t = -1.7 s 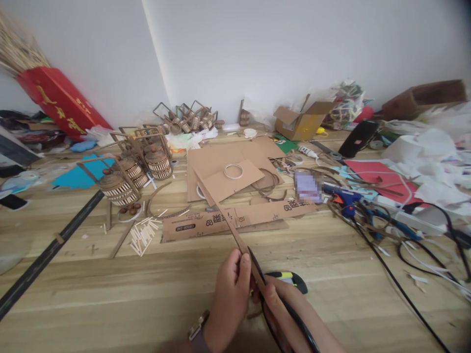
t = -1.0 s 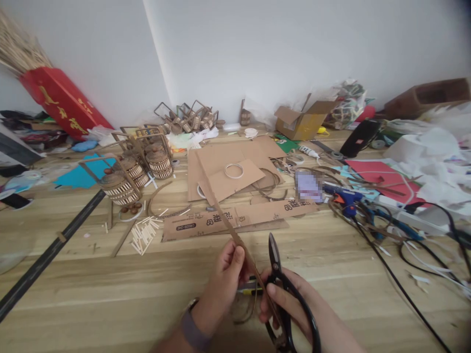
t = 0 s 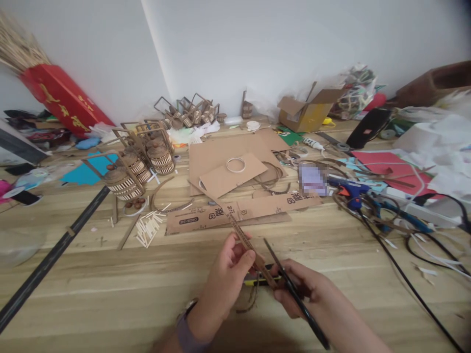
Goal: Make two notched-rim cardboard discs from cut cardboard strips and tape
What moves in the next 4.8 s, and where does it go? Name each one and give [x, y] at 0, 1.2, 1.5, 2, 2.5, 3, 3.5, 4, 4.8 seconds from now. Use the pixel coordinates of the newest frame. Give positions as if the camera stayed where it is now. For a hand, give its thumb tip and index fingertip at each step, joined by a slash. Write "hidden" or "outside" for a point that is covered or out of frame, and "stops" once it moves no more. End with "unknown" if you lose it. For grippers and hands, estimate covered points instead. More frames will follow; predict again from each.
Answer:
black-handled scissors: [293, 290] [318, 236] [322, 228] stops
long narrow cardboard strip: [243, 235] [173, 248] [163, 253] [161, 252] [202, 256] [211, 258] [204, 243] [240, 235] [235, 194]
left hand: [258, 246]/[252, 238] [192, 241]/[195, 241] [190, 245]/[189, 243] [190, 248]/[187, 246] [218, 249]/[219, 248] [223, 250]/[230, 253] [179, 240]/[180, 245] [152, 223]/[153, 224] [198, 267]/[192, 278]

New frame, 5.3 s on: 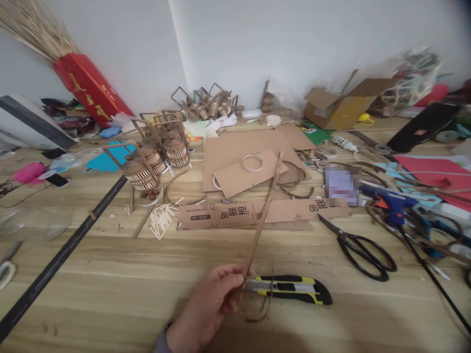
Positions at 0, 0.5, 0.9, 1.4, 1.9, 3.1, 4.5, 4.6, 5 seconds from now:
black-handled scissors: [356, 247] [356, 247] [356, 247] [356, 247] [356, 247] [356, 247] outside outside outside
long narrow cardboard strip: [268, 201] [259, 208] [265, 209] [267, 208] [265, 208] [267, 209] [238, 194] [237, 196] [233, 200]
left hand: [246, 277]/[250, 277] [256, 270]/[252, 263] [271, 275]/[264, 262] [278, 281]/[269, 264] [274, 276]/[269, 263] [271, 298]/[264, 302] [352, 278]/[360, 282] [351, 278]/[360, 285] [346, 278]/[353, 280]

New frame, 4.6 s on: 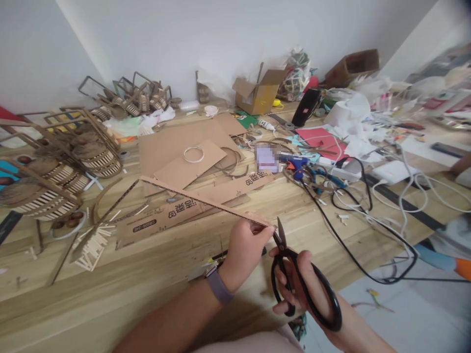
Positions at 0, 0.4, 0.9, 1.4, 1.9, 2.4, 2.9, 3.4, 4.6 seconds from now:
black-handled scissors: [297, 277] [295, 279] [295, 281] [294, 282] [302, 241] [288, 221] stops
long narrow cardboard strip: [175, 191] [172, 197] [170, 205] [171, 205] [159, 177] [219, 177] [198, 189] [194, 190] [192, 193]
left hand: [272, 228]/[277, 230] [270, 230]/[273, 229] [268, 231]/[271, 228] [271, 231]/[272, 228] [257, 217]/[256, 211] [252, 230]/[244, 235] [217, 248]/[220, 261] [209, 254]/[217, 261] [200, 275]/[208, 279]
right hand: [296, 249]/[267, 253] [291, 251]/[268, 254] [292, 252]/[269, 255] [285, 252]/[266, 256] [284, 236]/[286, 231] [253, 237]/[245, 234] [221, 257]/[213, 261] [213, 266]/[206, 265] [208, 264]/[203, 274]

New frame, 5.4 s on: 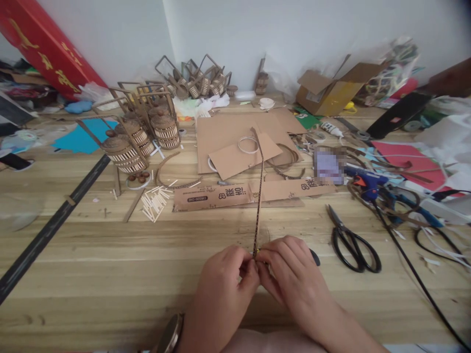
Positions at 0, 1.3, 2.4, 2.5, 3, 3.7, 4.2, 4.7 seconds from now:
long narrow cardboard strip: [261, 182] [253, 187] stops
left hand: [243, 262]/[250, 274] [247, 277]/[253, 288] [252, 260]/[267, 265] [251, 260]/[265, 266] [255, 259]/[265, 258] [254, 257]/[264, 258] [252, 256]/[264, 259] [255, 252]/[264, 257]
right hand: [261, 257]/[257, 265] [272, 266]/[269, 277] [264, 267]/[247, 267] [263, 266]/[248, 267] [262, 260]/[253, 262] [266, 255]/[256, 256] [264, 254]/[256, 256] [262, 254]/[255, 254]

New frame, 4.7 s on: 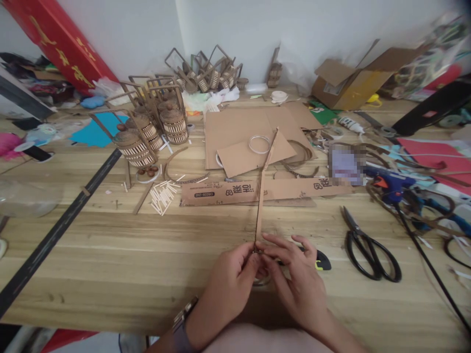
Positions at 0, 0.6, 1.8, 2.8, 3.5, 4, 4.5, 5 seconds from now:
black-handled scissors: [368, 247] [368, 247] hidden [308, 269] [305, 271] [326, 279] [352, 238] [372, 250]
long narrow cardboard strip: [263, 184] [271, 186] [278, 179] [276, 181] [276, 180] [276, 180] [278, 182] [278, 187]
left hand: [262, 252]/[271, 257] [260, 253]/[266, 266] [264, 236]/[270, 248] [260, 240]/[268, 255] [264, 242]/[268, 263] [264, 242]/[270, 255] [268, 247]/[273, 262] [276, 257]/[276, 271]

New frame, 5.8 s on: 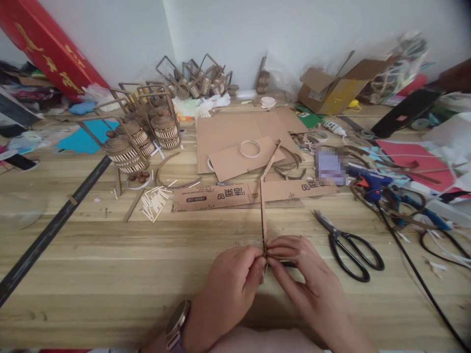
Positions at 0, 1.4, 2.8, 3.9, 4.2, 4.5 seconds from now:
long narrow cardboard strip: [262, 192] [267, 197] [267, 208] [277, 213] [276, 215] [276, 218]
left hand: [262, 259]/[263, 277] [264, 258]/[271, 273] [266, 257]/[273, 270] [269, 257]/[277, 264] [269, 259]/[279, 269] [274, 263]/[280, 264]

